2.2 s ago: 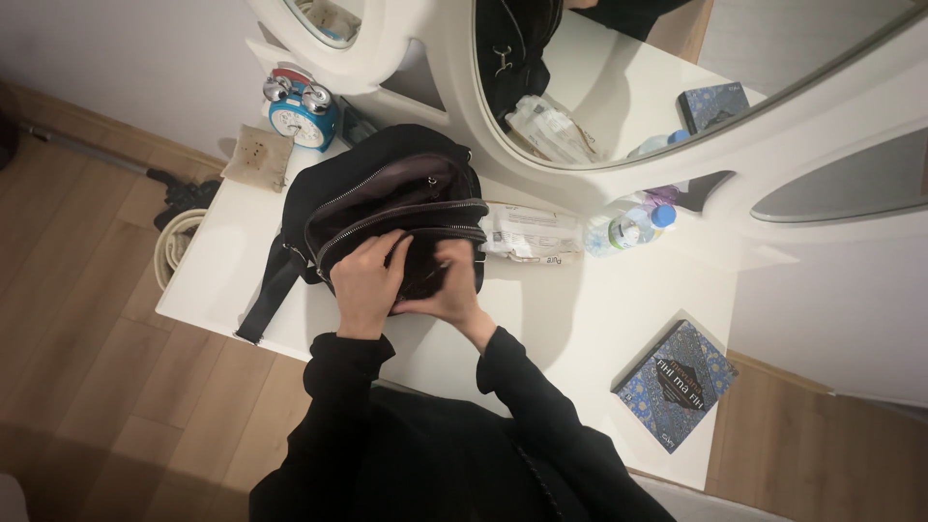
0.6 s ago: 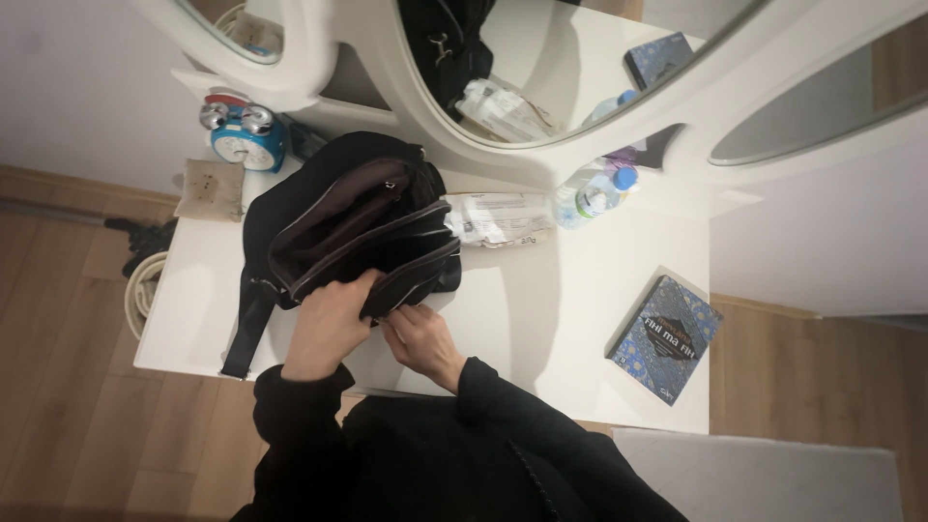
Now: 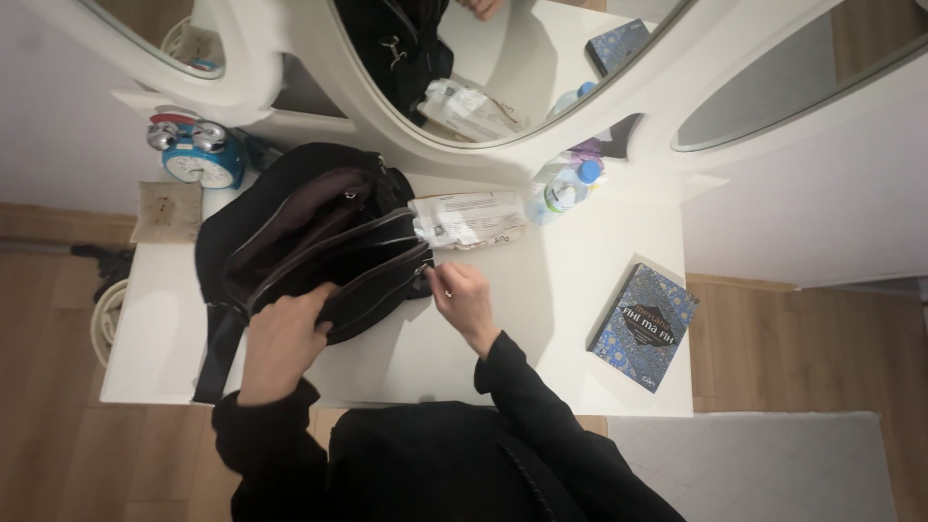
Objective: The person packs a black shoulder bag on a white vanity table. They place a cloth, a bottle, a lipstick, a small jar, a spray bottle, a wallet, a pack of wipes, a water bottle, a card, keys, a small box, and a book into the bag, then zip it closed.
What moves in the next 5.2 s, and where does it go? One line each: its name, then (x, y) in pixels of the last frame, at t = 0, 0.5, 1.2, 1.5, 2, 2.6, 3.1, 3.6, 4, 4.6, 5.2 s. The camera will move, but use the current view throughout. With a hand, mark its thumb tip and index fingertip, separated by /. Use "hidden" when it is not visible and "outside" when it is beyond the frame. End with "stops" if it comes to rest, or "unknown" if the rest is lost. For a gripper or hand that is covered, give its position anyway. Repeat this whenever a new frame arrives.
black shoulder bag: (312, 244) (303, 253) (303, 253) (303, 253) (303, 253) (322, 258) (333, 255) (333, 257) (343, 262) stops
small white and yellow box: hidden hidden (519, 268) (492, 276) (478, 261) (418, 192) (331, 263) (318, 297) stops
left hand: (327, 331)/(332, 293) (457, 310)/(464, 296) (514, 283)/(503, 263) (491, 290)/(484, 277) (455, 293)/(453, 266) (359, 308)/(354, 301) (343, 311)/(342, 307) (329, 312)/(333, 310) (337, 278)/(338, 255) (567, 326)/(570, 296) (640, 343)/(660, 313)
right hand: (429, 269)/(437, 281) (575, 211)/(590, 202) (527, 256)/(526, 271) (510, 256)/(503, 264) (497, 249)/(497, 249) (429, 185)/(434, 181) (311, 259)/(319, 257) (296, 278)/(294, 281) (430, 216)/(392, 200) (577, 306)/(576, 281) (654, 338)/(652, 316)

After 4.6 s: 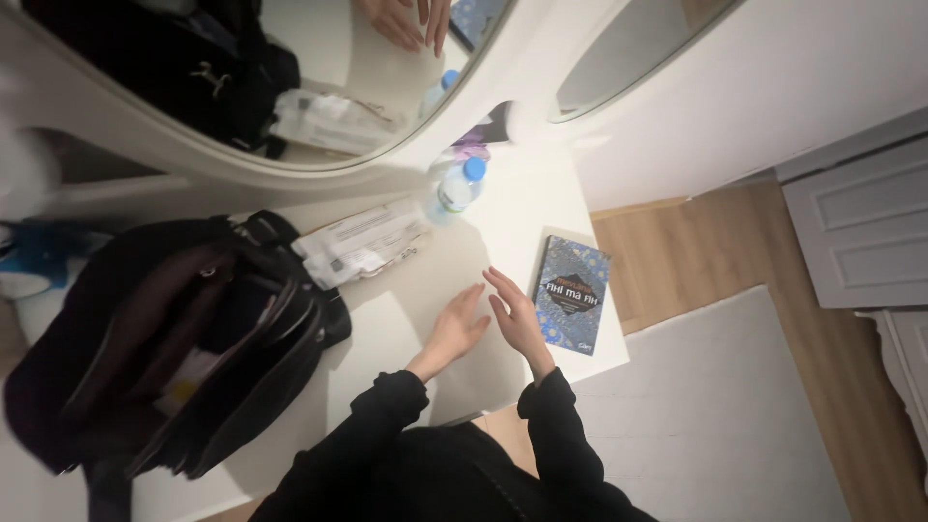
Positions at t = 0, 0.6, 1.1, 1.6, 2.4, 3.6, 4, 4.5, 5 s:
black shoulder bag: (174, 345) (174, 345) (174, 345) (174, 345) (174, 345) (286, 314) (278, 323) (257, 335) (242, 326)
blue patterned book: (571, 294) (571, 294) (586, 277) (559, 294) (392, 311) (195, 390) (185, 402) (229, 354) (237, 323)
left hand: (487, 318)/(482, 286) (560, 311)/(570, 277) (572, 299)/(566, 259) (554, 287)/(550, 283) (363, 357)/(331, 324) (276, 348)/(273, 339) (290, 352)/(283, 328) (243, 403)/(242, 445) (160, 359)/(117, 346)
right hand: (490, 297)/(483, 272) (572, 299)/(565, 280) (589, 298)/(605, 282) (562, 292)/(567, 289) (421, 294)/(412, 281) (248, 344)/(201, 344) (239, 338)/(190, 351) (248, 334)/(207, 356) (242, 334)/(200, 346)

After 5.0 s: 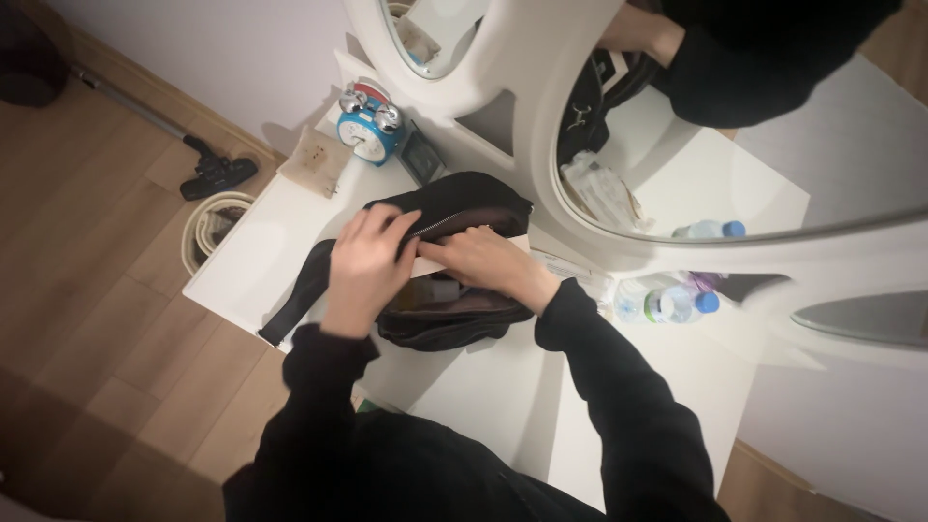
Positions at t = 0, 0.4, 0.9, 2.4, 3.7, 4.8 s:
black shoulder bag: (442, 261) (439, 266) (432, 261) (430, 252) (439, 263) (458, 251)
blue patterned book: (461, 258) (466, 260) (448, 267) (423, 245) (446, 257) (446, 257)
left hand: (415, 241)/(414, 214) (458, 235)/(459, 232) (459, 206)/(469, 207) (468, 285)/(454, 250) (352, 283)/(351, 282) (383, 285)/(392, 265)
right hand: (449, 267)/(422, 252) (448, 262)/(467, 253) (462, 264)/(457, 253) (455, 246)/(421, 232) (457, 318)/(465, 309) (397, 263)/(402, 260)

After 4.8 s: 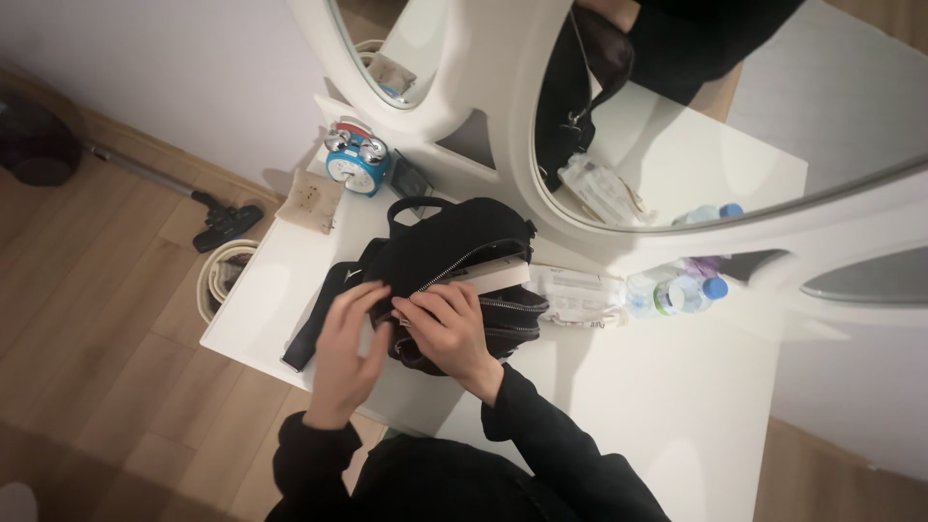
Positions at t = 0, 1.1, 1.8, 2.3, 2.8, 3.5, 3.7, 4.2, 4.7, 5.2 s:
black shoulder bag: (452, 278) (443, 285) (436, 285) (443, 283) (442, 285) (448, 282) (444, 281) (427, 286) (406, 277) (405, 277)
left hand: (384, 319)/(391, 299) (467, 271)/(458, 268) (375, 350)/(376, 339) (395, 336)/(400, 350) (404, 347)/(406, 360) (415, 325)/(418, 325) (447, 330)/(445, 321) (428, 312)/(427, 308) (399, 305)/(399, 299) (449, 295)/(449, 296)
right hand: (395, 297)/(399, 294) (529, 274)/(526, 273) (445, 318)/(445, 314) (415, 351)/(421, 335) (416, 344)/(418, 329) (484, 306)/(484, 304) (470, 314)/(473, 314) (516, 286)/(516, 290) (483, 301)/(480, 306) (482, 307)/(480, 314)

